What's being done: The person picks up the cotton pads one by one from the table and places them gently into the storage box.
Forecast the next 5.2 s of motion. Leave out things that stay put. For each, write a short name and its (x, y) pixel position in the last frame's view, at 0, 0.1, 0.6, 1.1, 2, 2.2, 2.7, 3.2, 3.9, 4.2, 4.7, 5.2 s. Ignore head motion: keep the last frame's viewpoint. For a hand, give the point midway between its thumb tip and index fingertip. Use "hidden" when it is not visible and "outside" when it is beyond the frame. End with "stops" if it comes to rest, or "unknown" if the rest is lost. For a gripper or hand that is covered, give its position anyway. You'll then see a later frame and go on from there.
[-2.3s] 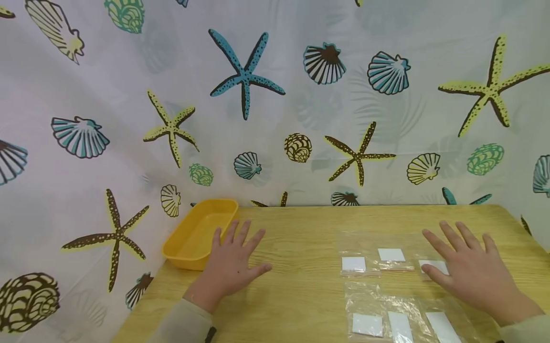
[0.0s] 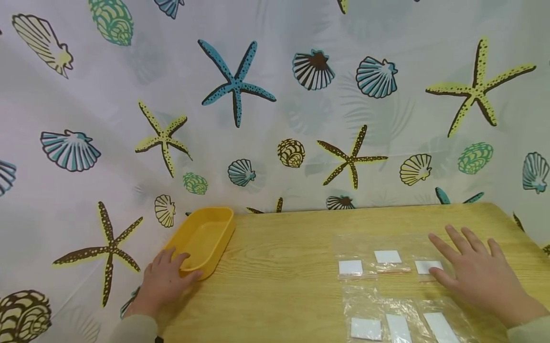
yellow plastic storage box: (201, 240) (201, 241) (202, 241) (214, 240) (253, 249) (266, 253) (286, 265) (302, 277) stops
left hand: (190, 254) (189, 253) (187, 262) (194, 261) (222, 272) (230, 277) (246, 293) (258, 308) (254, 250) (257, 250) (259, 254) (259, 254)

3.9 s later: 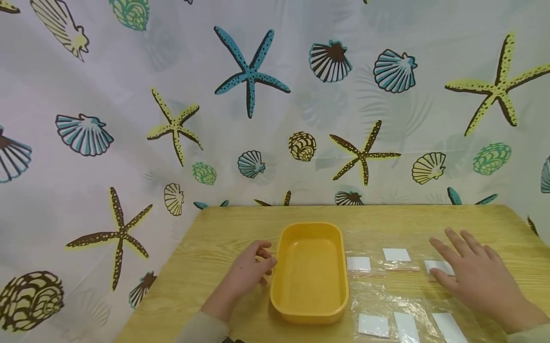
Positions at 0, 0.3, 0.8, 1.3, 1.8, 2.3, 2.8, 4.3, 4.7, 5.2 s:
cotton pad in clear bag: (437, 266) (437, 266) (437, 266) (437, 266) (437, 266) (437, 266) (438, 265) (435, 244) (423, 238) (397, 246)
right hand: (399, 247) (400, 247) (397, 245) (400, 241) (402, 243) (400, 245) (410, 242) (416, 240) (405, 234) (381, 233)

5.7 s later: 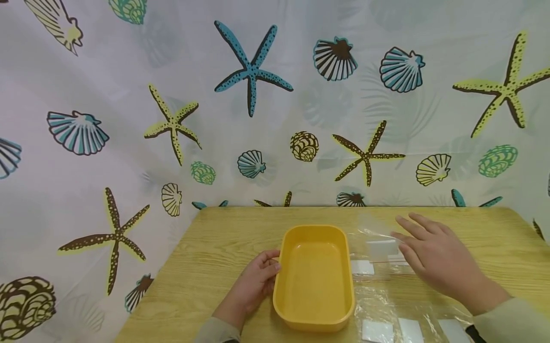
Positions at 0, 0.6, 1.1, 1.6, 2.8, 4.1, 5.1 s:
cotton pad in clear bag: (383, 248) (348, 251) (324, 257) (313, 300) stops
right hand: (368, 235) (338, 237) (316, 243) (316, 247) (335, 245) (359, 239) (379, 244)

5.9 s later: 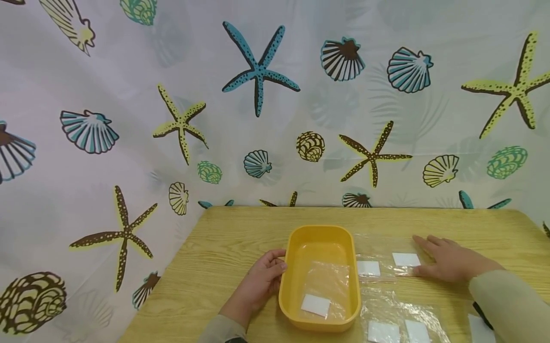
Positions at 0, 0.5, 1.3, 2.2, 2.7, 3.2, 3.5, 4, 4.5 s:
cotton pad in clear bag: (407, 259) (407, 259) (406, 261) (408, 254) (410, 253) (410, 249) (402, 243) (383, 238) (365, 243)
right hand: (384, 245) (382, 246) (382, 248) (383, 244) (387, 243) (390, 239) (380, 236) (364, 231) (347, 234)

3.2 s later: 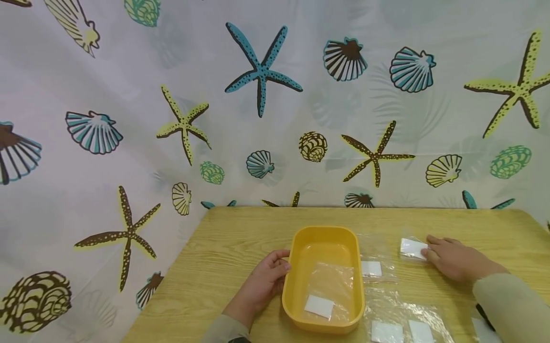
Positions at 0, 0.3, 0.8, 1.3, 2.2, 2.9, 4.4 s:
cotton pad in clear bag: (413, 249) (405, 243) (386, 238) (368, 243) (337, 254) (328, 262) (321, 291)
right hand: (393, 239) (383, 236) (367, 231) (350, 234) (324, 245) (316, 250) (317, 247)

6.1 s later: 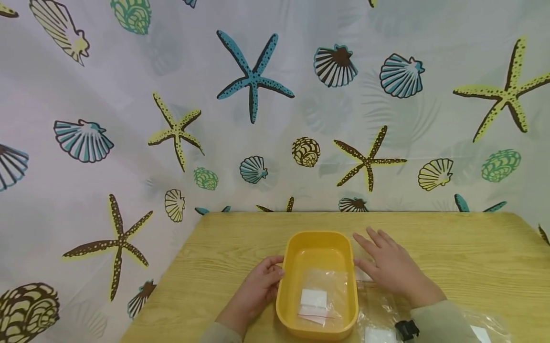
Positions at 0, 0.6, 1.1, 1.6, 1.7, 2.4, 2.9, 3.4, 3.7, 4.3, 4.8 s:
cotton pad in clear bag: (363, 274) (363, 274) (363, 274) (363, 274) (363, 274) (363, 274) (365, 273) (364, 267) (365, 264) (368, 263) (367, 270)
right hand: (332, 238) (341, 236) (344, 243) (347, 248) (347, 249) (345, 251) (341, 255) (341, 253) (344, 249) (349, 247) (346, 251)

